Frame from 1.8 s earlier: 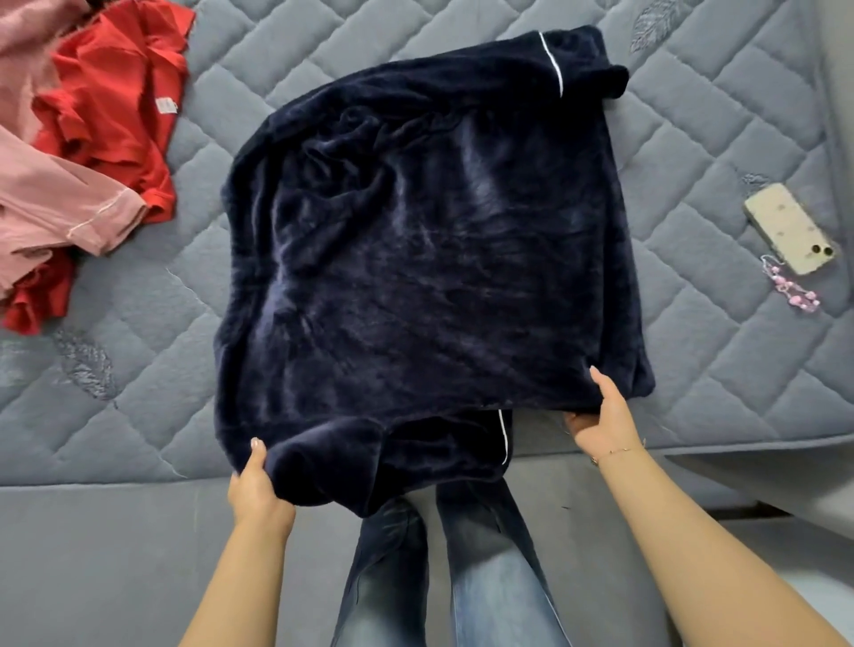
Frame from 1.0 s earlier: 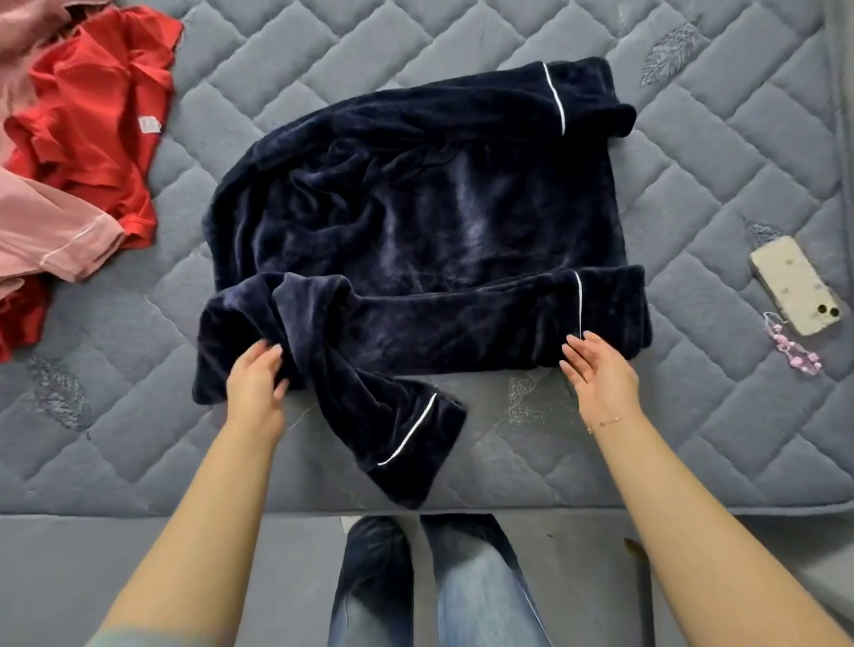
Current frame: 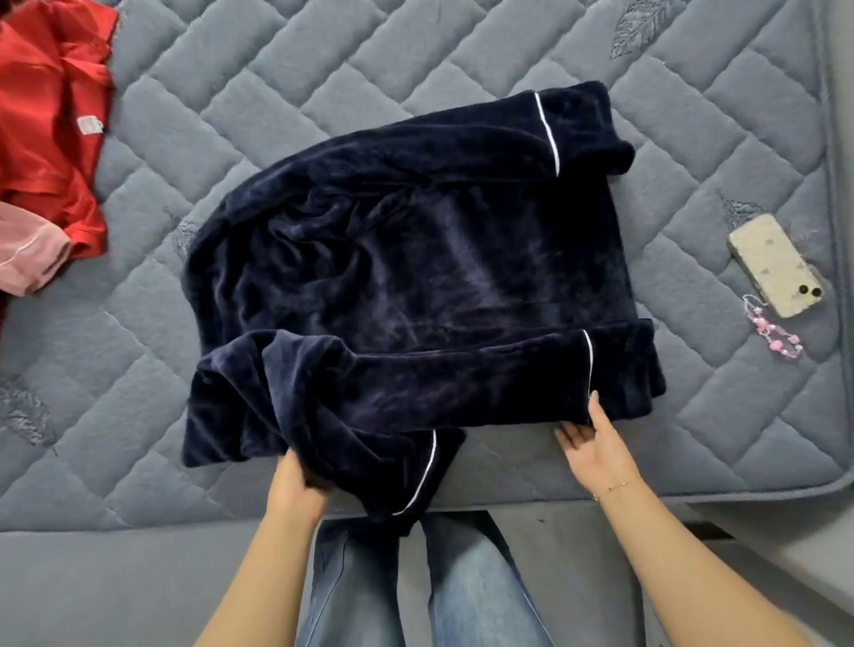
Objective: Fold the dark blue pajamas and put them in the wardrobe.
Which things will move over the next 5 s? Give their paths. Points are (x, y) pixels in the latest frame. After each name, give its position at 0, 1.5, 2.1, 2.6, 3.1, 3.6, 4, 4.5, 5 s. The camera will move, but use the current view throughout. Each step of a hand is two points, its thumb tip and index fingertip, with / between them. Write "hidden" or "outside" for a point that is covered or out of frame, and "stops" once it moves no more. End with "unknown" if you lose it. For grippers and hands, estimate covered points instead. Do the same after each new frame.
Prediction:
dark blue fleece pajama top: (416, 293) (386, 295) (402, 283) (413, 285) (416, 286) (410, 274) (412, 258) (394, 268) (400, 263)
left hand: (309, 430)/(323, 433) (281, 372)/(264, 327) (282, 320)/(299, 333) (304, 375)/(322, 371) (313, 414)/(256, 427) (489, 362)/(478, 309) (468, 319)/(455, 288) (492, 368)/(506, 322) (424, 264)/(426, 237)
right hand: (589, 391)/(573, 396) (505, 296)/(513, 300) (490, 214)/(491, 215) (594, 357)/(587, 341) (612, 393)/(650, 377) (585, 367)/(612, 361) (582, 300)/(595, 283) (571, 286)/(588, 281) (590, 272)/(601, 245)

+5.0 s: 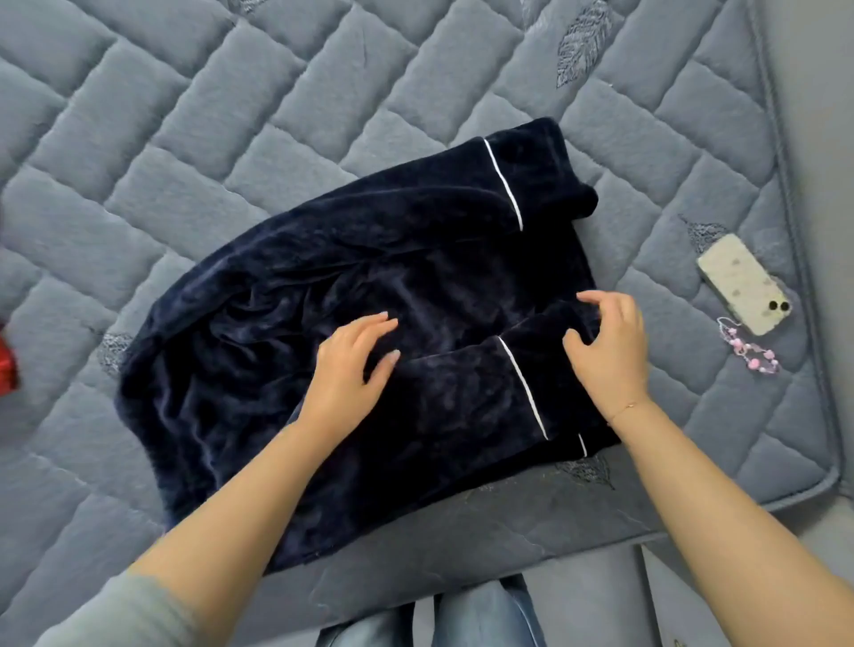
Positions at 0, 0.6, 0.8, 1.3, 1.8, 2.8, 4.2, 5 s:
dark blue fleece pajama top: (367, 340) (382, 352) (379, 355) (369, 353) (389, 408) (344, 417) (352, 473) (385, 426)
left hand: (394, 353)/(391, 319) (158, 146)/(172, 166) (212, 228)/(196, 238) (114, 277)/(123, 295) (201, 433)/(206, 445) (203, 432)/(208, 414) (173, 561)/(194, 543) (380, 481)/(399, 413)
right hand: (570, 331)/(578, 301) (488, 160)/(479, 120) (494, 199)/(469, 172) (544, 223)/(552, 201) (597, 390)/(569, 356) (300, 251)/(288, 258) (524, 483)/(512, 433) (584, 358)/(588, 352)

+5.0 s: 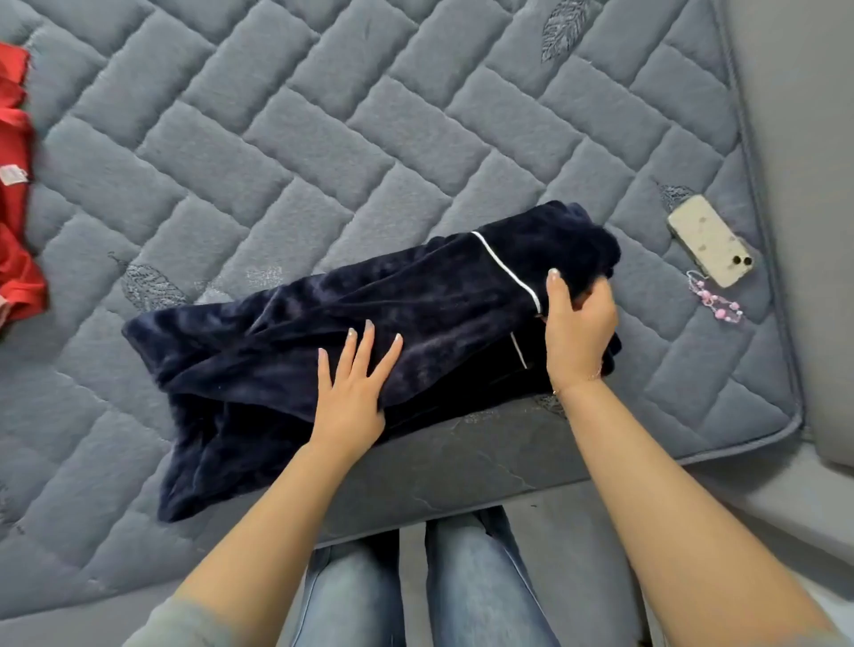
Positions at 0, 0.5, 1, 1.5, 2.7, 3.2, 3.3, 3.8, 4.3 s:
dark blue fleece pajama top: (380, 350) (388, 343) (397, 345) (391, 351) (237, 392) (224, 397) (215, 397) (244, 334) (461, 354)
left hand: (374, 402)/(393, 332) (393, 406)/(396, 360) (497, 327)/(496, 290) (505, 284)/(527, 282) (160, 410)/(160, 403) (160, 447)/(171, 431) (155, 448)/(165, 433) (166, 407)/(171, 330) (364, 380)/(354, 365)
right hand: (555, 272)/(559, 269) (549, 273)/(550, 264) (622, 298)/(605, 301) (611, 247)/(565, 265) (226, 436)/(223, 363) (236, 447)/(213, 373) (243, 514)/(199, 418) (294, 362)/(300, 356) (523, 304)/(516, 319)

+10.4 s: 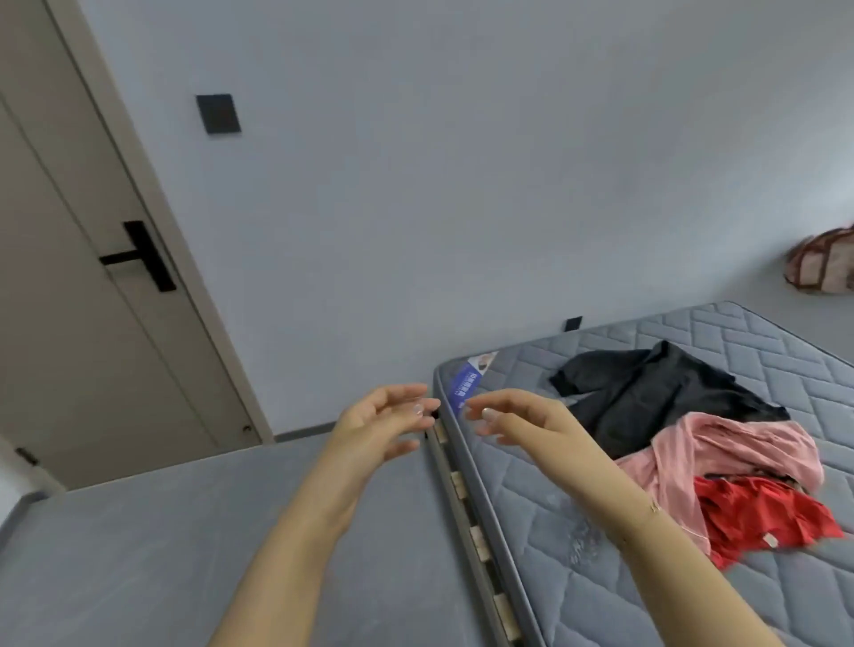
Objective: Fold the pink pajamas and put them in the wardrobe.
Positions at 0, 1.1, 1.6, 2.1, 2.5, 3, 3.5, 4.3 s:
pink pajama top: (701, 456) (709, 439) (709, 456) (669, 540) (659, 581) outside outside outside
red collared shirt: (754, 518) (754, 518) (754, 518) (675, 511) (699, 537) stops
left hand: (419, 407)/(429, 392) (678, 467)/(672, 457) (680, 475)/(686, 469) (628, 566)/(653, 561) (631, 537)/(633, 529) outside outside outside
right hand: (486, 416)/(466, 410) (722, 531)/(719, 521) (717, 559)/(711, 548) (684, 542)/(707, 554) (682, 618)/(690, 611) outside outside outside

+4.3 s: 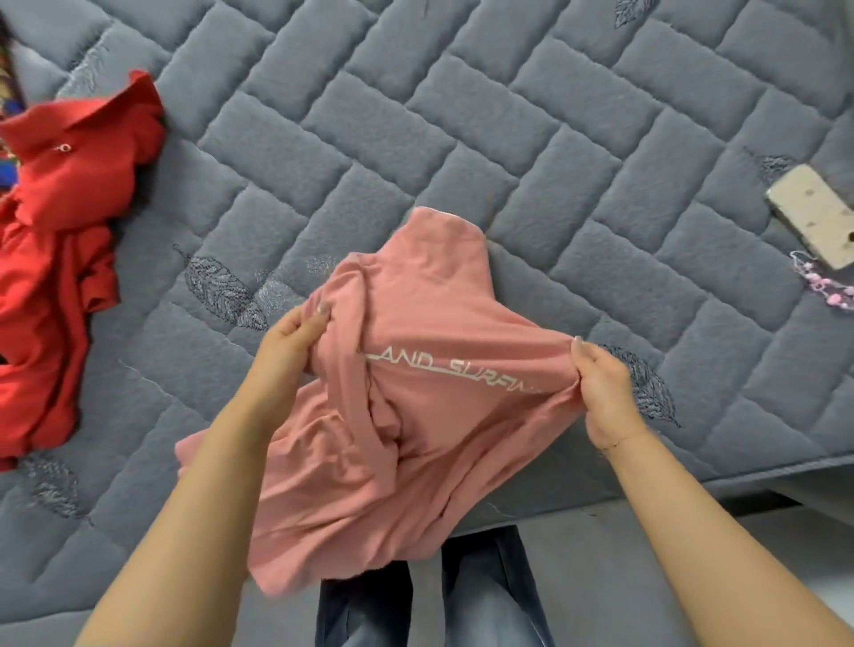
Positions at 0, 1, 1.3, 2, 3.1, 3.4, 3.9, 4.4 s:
pink pajama top: (400, 414) (401, 497) (372, 639) hidden hidden (276, 274) (391, 287) (394, 289)
left hand: (330, 306)/(344, 306) (402, 379)/(402, 365) (336, 450)/(345, 413) unknown
right hand: (573, 340)/(556, 347) (599, 393)/(565, 348) (625, 543)/(657, 430) unknown

